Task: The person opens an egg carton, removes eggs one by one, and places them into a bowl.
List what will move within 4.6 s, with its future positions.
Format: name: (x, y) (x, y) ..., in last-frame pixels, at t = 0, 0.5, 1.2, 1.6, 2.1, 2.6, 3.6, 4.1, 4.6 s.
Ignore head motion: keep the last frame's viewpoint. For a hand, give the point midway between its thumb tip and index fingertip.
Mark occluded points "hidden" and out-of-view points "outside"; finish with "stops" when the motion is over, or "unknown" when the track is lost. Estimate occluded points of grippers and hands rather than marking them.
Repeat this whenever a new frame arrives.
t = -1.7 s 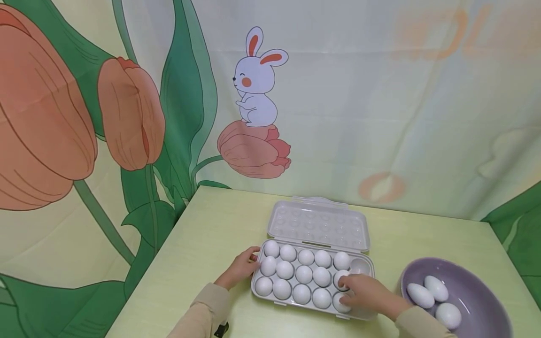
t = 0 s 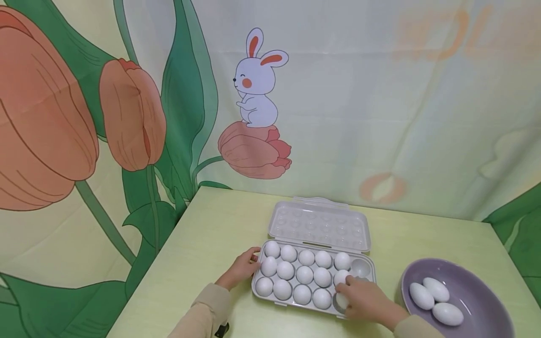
white egg: (342, 300) (371, 276) (435, 275) (453, 285) (457, 294) (456, 299) (455, 303) (456, 306) (456, 308)
right hand: (330, 284) (353, 263) (408, 262) (426, 271) (429, 279) (431, 282) (428, 286) (429, 287) unknown

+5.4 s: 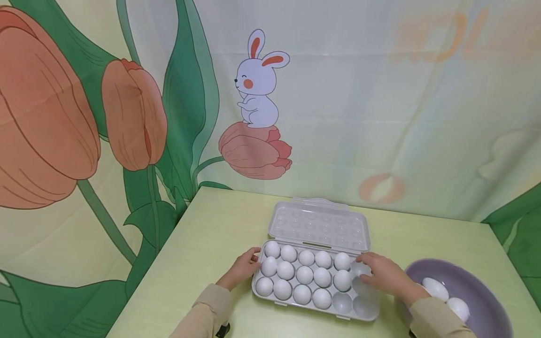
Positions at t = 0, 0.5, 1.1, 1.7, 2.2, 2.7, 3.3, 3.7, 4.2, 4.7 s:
white egg: (342, 281) (340, 280) (340, 280) (368, 265) (407, 266) (423, 283) (417, 298) (414, 303) (413, 306) (411, 308)
right hand: (343, 257) (327, 266) (326, 267) (351, 254) (383, 254) (399, 270) (394, 284) (391, 287) stops

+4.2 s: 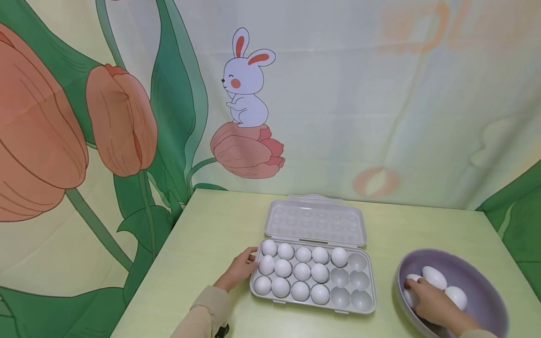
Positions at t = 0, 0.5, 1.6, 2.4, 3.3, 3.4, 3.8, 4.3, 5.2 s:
white egg: (339, 256) (339, 256) (339, 256) (339, 256) (336, 256) (336, 256) (346, 246) (365, 234) (431, 254)
right hand: (388, 282) (388, 281) (376, 256) (332, 244) (324, 247) (324, 247) (331, 239) (346, 227) (404, 245)

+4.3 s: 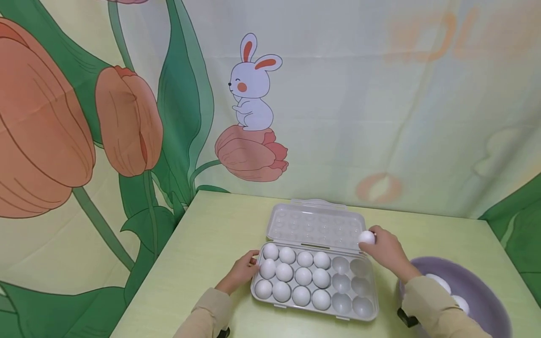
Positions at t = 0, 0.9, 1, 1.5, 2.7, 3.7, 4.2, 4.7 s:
white egg: (367, 239) (433, 262) (438, 267) (454, 282) (452, 283) (453, 288) (453, 291) (458, 297)
right hand: (349, 232) (406, 251) (411, 256) (424, 270) (428, 269) (428, 272) (427, 276) unknown

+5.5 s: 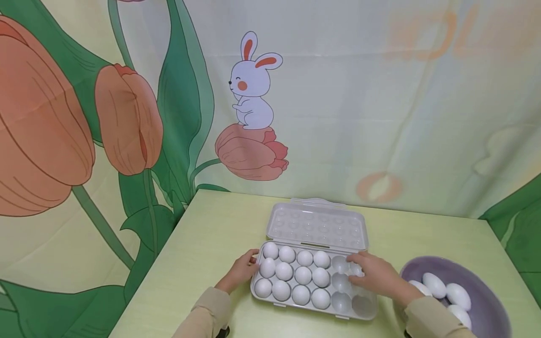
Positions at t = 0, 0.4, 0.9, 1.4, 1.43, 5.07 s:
right hand: (334, 257) (311, 276) (306, 283) stops

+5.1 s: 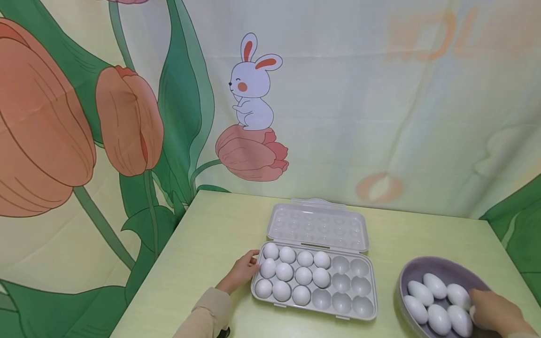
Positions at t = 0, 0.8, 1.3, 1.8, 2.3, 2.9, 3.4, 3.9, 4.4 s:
white egg: (321, 278) (321, 278) (321, 278) (321, 278) (318, 277) (319, 277) (337, 266) (364, 259) (395, 262)

